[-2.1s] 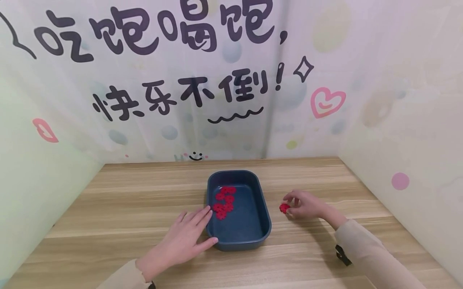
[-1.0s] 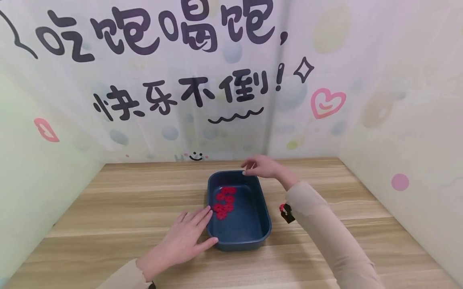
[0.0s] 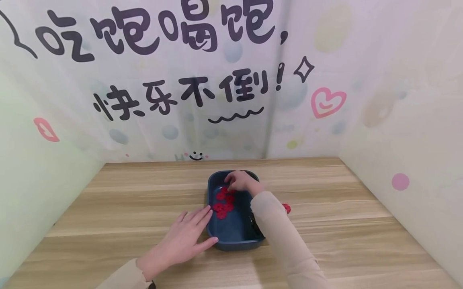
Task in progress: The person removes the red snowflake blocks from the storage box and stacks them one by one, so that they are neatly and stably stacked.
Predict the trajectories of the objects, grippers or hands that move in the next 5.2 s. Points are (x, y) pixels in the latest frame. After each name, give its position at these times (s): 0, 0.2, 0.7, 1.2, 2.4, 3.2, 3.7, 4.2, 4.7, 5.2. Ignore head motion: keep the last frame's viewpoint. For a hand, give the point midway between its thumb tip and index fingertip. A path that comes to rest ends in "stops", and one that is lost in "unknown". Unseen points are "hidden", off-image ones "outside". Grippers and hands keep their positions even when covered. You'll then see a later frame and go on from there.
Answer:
red snowflake block: (224, 190) (224, 190) (224, 190) (224, 191) (225, 191) (232, 172) (240, 173) (252, 177) (269, 184) (282, 193)
right hand: (226, 185) (225, 187) (224, 189) (224, 191) (224, 190) (232, 174) (239, 175) (251, 179) (268, 185) (281, 195)

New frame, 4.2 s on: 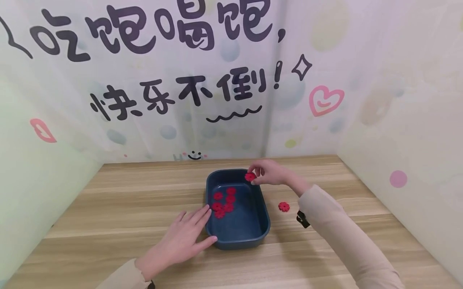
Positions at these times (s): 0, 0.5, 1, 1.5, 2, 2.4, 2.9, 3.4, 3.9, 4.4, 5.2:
red snowflake block: (250, 177) (267, 183) (280, 193) (284, 203) stops
right hand: (249, 179) (266, 184) (279, 194) (283, 204) (283, 208) (283, 208) (283, 207) (283, 208) (283, 202) (265, 175) (223, 182)

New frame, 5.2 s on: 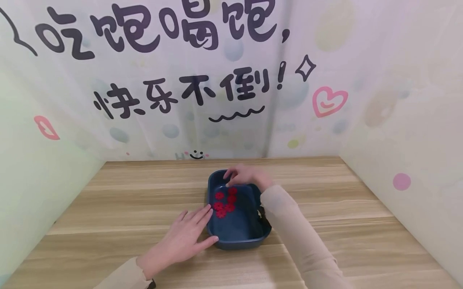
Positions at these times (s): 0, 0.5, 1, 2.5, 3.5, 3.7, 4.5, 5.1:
red snowflake block: (219, 195) (219, 195) (219, 195) (220, 194) (226, 183) (229, 181) (248, 186) (272, 189)
right hand: (225, 182) (222, 190) (219, 194) (218, 195) (224, 185) (228, 183) (245, 189) (270, 191)

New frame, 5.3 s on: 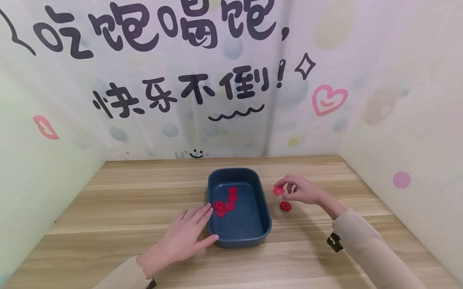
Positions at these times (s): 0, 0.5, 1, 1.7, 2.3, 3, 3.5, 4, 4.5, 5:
red snowflake block: (279, 190) (286, 200) (286, 203) stops
right hand: (276, 192) (283, 201) (283, 205) (283, 206) (283, 206) (284, 202) (268, 174) (237, 173) (221, 195) (218, 204)

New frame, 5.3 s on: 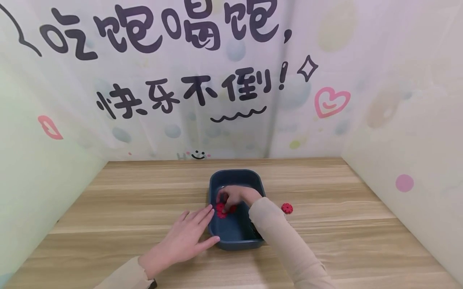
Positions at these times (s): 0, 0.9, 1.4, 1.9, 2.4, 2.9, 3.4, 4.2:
red snowflake block: (220, 207) (221, 206) (222, 201) (230, 186) (242, 185) (261, 184) (279, 190) (288, 204)
right hand: (219, 206) (220, 206) (220, 202) (227, 188) (240, 187) (259, 186) (277, 192) (287, 206)

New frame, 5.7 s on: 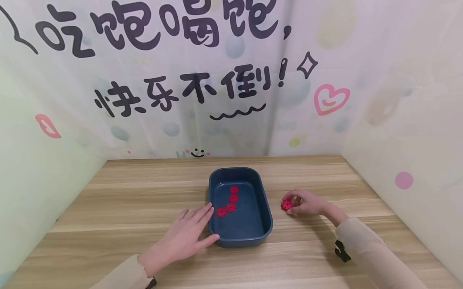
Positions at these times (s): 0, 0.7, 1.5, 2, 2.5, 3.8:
right hand: (285, 207) (285, 207) (268, 165) (237, 164) (231, 179) (233, 189)

